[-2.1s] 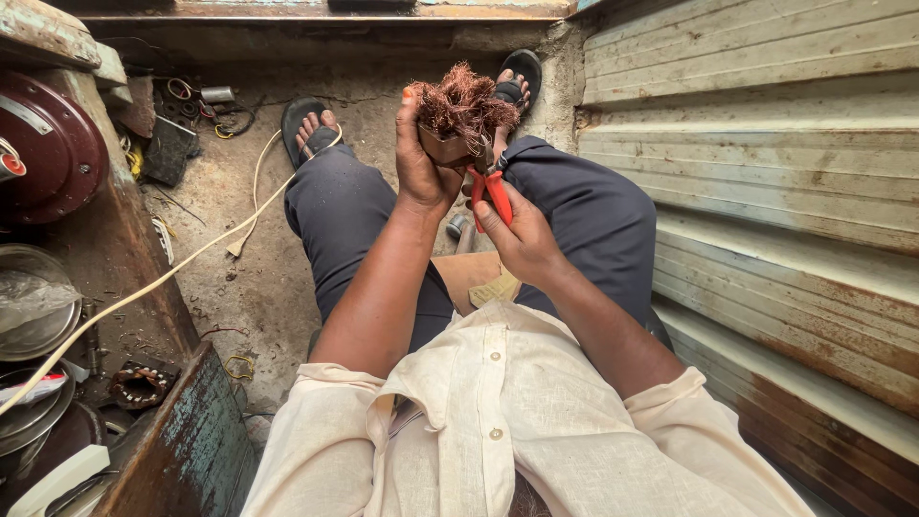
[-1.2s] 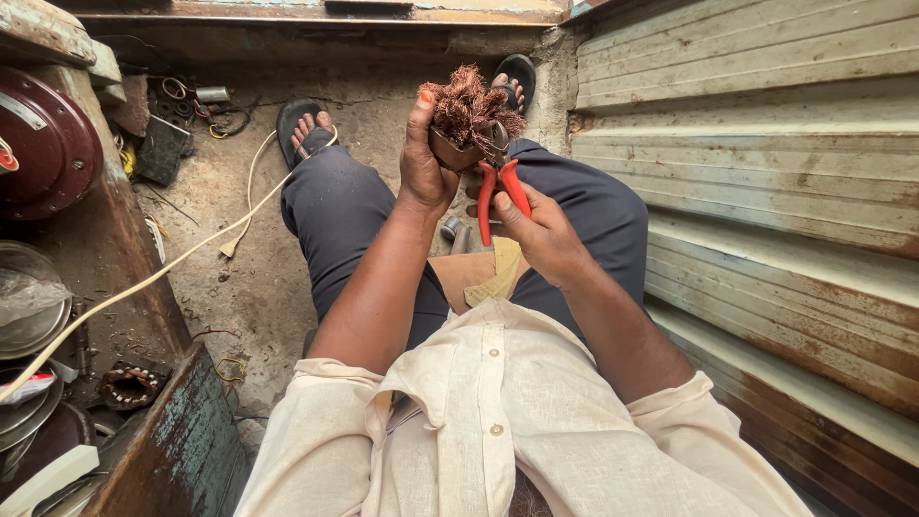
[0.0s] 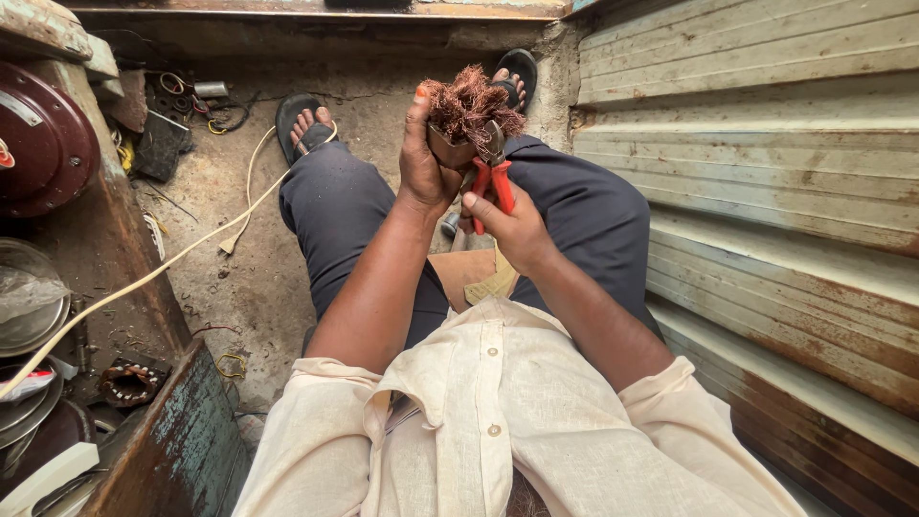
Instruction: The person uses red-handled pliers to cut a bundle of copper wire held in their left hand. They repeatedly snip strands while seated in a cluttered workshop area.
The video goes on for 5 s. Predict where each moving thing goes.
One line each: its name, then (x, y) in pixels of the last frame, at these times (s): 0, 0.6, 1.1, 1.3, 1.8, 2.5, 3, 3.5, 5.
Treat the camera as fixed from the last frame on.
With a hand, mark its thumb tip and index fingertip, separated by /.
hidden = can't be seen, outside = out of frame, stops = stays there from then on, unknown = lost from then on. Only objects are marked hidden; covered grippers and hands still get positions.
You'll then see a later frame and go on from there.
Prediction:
motor stator with copper wire bundle: (465, 116) (464, 115) (459, 116) (456, 114) (447, 106) (460, 116) (459, 112) (469, 117) (469, 116)
red-handled cutting pliers: (490, 175) (487, 171) (467, 178) (459, 173) (455, 203) (523, 132) (519, 110) (572, 162) (494, 202)
left hand: (415, 93)/(463, 84) (415, 98)/(454, 89) (404, 95)/(445, 84) (400, 96)/(449, 83) (392, 93)/(430, 75) (411, 96)/(457, 78) (413, 96)/(464, 81) (416, 99)/(458, 80) (412, 96)/(466, 82)
right hand: (471, 199)/(467, 194) (461, 187)/(467, 160) (463, 192)/(482, 160) (466, 197)/(484, 155) (467, 236)/(476, 170) (473, 150)/(539, 88) (496, 120)/(541, 70) (536, 161)/(566, 136) (466, 205)/(484, 173)

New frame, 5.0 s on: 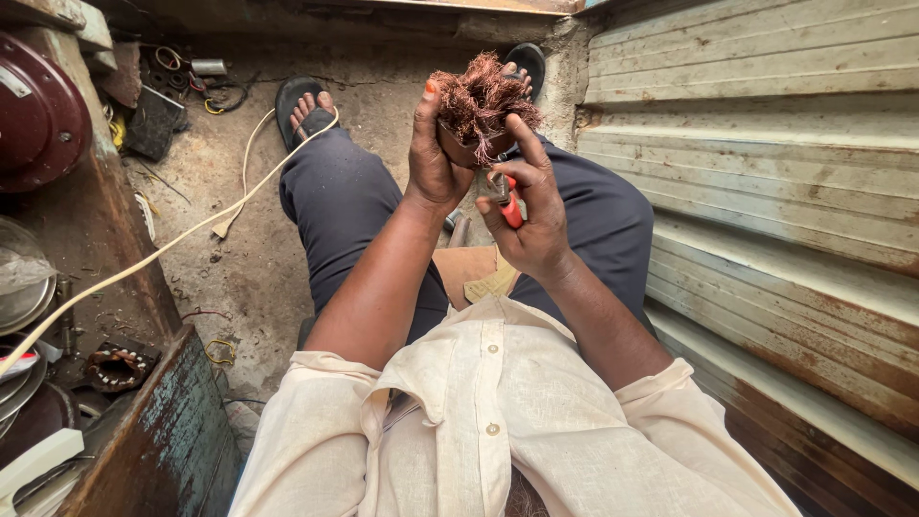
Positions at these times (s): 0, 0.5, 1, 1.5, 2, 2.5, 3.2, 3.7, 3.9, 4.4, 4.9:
motor stator with copper wire bundle: (481, 109) (475, 109) (493, 123) (512, 161) (520, 195) (516, 181) (501, 140) (500, 141) (501, 140) stops
red-handled cutting pliers: (504, 198) (527, 219) (529, 250) (533, 257) (534, 274) (540, 267) (522, 239) (523, 220) (525, 216) (505, 203) (498, 205)
left hand: (424, 85)/(479, 74) (421, 87)/(472, 72) (445, 99)/(491, 80) (476, 129)/(517, 117) (509, 173)/(535, 161) (497, 149)/(530, 147) (452, 94)/(508, 107) (456, 98)/(501, 105) (455, 97)/(501, 103) (450, 98)/(499, 94) (447, 92)/(502, 99)
right hand: (476, 200)/(495, 168) (508, 240)/(522, 202) (536, 294)/(523, 272) (551, 291)/(536, 288) (563, 291)/(534, 286) (562, 289)/(538, 289) (539, 275)/(515, 252) (536, 256)/(514, 235) (538, 251)/(516, 226) (483, 218)/(480, 218) (474, 216)/(477, 209)

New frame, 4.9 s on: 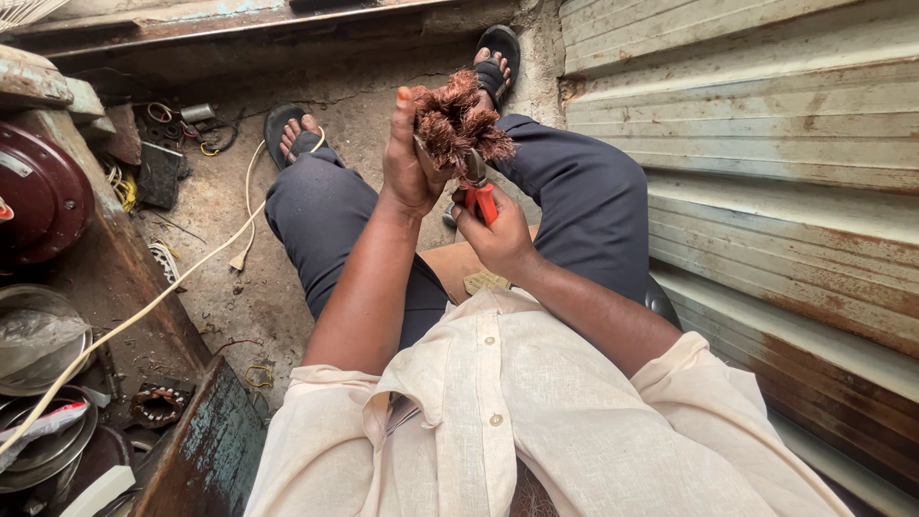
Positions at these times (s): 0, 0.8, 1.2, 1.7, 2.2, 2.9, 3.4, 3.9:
motor stator with copper wire bundle: (458, 125) (462, 126) (458, 120) (466, 122) (450, 117) (444, 119) (446, 119) (423, 107)
red-handled cutting pliers: (478, 194) (485, 187) (482, 182) (497, 175) (477, 163) (469, 171) (470, 174) (445, 182)
left hand: (397, 92)/(460, 86) (402, 93)/(462, 88) (401, 91)/(451, 83) (420, 97)/(458, 86) (390, 83)/(444, 75) (379, 88)/(433, 82) (385, 90)/(428, 85) (354, 90)/(407, 73)
right hand: (455, 209)/(458, 202) (467, 191)/(466, 181) (475, 193)/(461, 184) (488, 184)/(478, 184) (449, 189)/(451, 185) (442, 193)/(440, 187) (445, 185)/(447, 175) (437, 207)/(455, 158)

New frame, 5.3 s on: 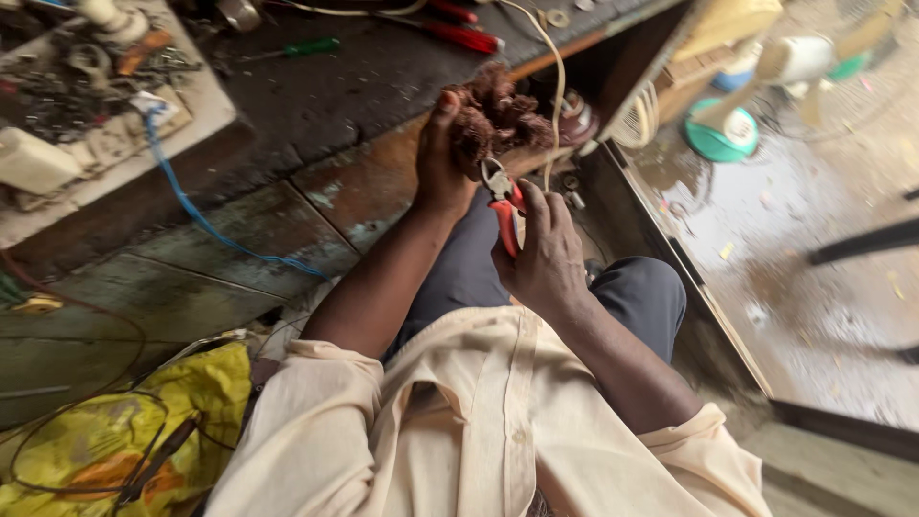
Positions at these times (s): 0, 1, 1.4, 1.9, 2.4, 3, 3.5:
motor stator with copper wire bundle: (495, 118) (350, 103) (354, 87) (358, 75) (348, 71) (334, 75) (345, 81)
red-handled cutting pliers: (504, 201) (390, 186) (435, 219) (443, 213) (401, 165) (377, 131) (383, 117)
left hand: (448, 98)/(468, 104) (319, 113)/(329, 98) (351, 102)/(344, 97) (371, 128)/(347, 88) (341, 113)/(331, 93) (330, 121)/(318, 83) (330, 118)/(325, 82)
right hand: (504, 242)/(527, 180) (410, 228)/(414, 156) (444, 243)/(431, 218) (446, 244)/(443, 214) (409, 197)/(401, 172) (386, 160)/(384, 144) (394, 138)/(400, 142)

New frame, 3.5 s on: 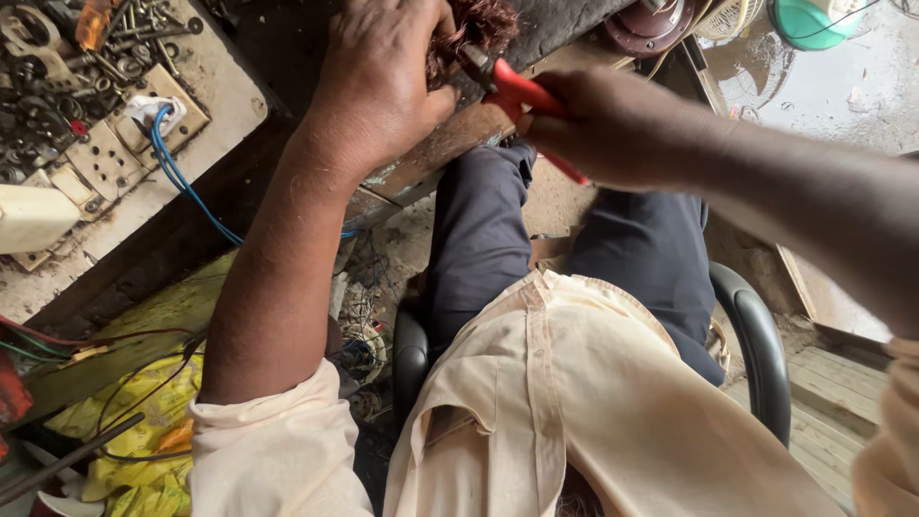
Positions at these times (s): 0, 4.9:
red-handled cutting pliers: (514, 90) (568, 143)
right hand: (527, 129)/(531, 125) (535, 159)/(555, 148)

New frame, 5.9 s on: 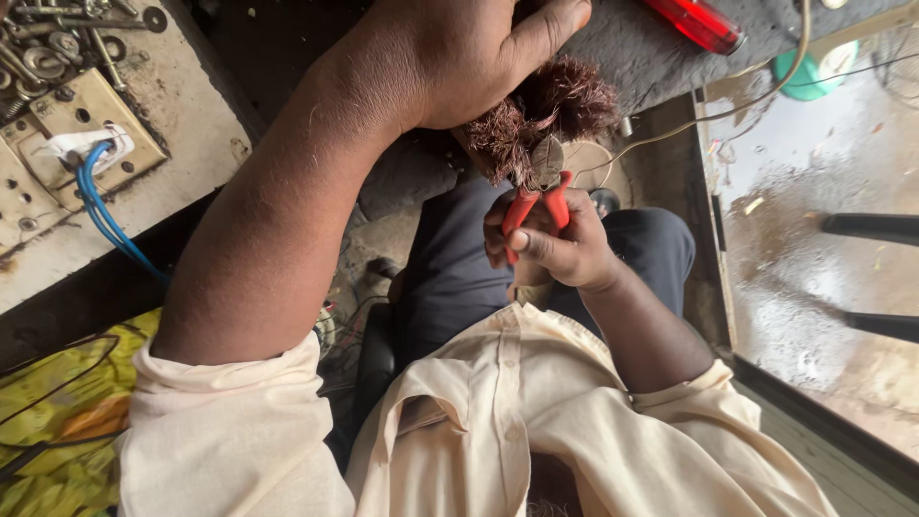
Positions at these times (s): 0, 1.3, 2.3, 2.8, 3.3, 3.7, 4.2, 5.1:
motor stator with copper wire bundle: (531, 108) (535, 100) (529, 96) (537, 102) (508, 108) (513, 113) (518, 107) (507, 102)
red-handled cutting pliers: (538, 194) (553, 194) (566, 206) (574, 193) (571, 176) (569, 180) (541, 201) (530, 229)
left hand: (570, 8)/(549, 13) (592, 7)/outside (602, 7)/(556, 29) (606, 15)/(567, 31) (573, 36)/(549, 27) (569, 36)/(549, 34) (574, 28)/(550, 31) (560, 16)/outside
right hand: (517, 241)/(499, 220) (541, 205)/(569, 156) (561, 261)/(575, 180) (560, 231)/(587, 155) (561, 222)/(567, 163) (558, 223)/(554, 165) (524, 237)/(539, 169) (522, 266)/(529, 225)

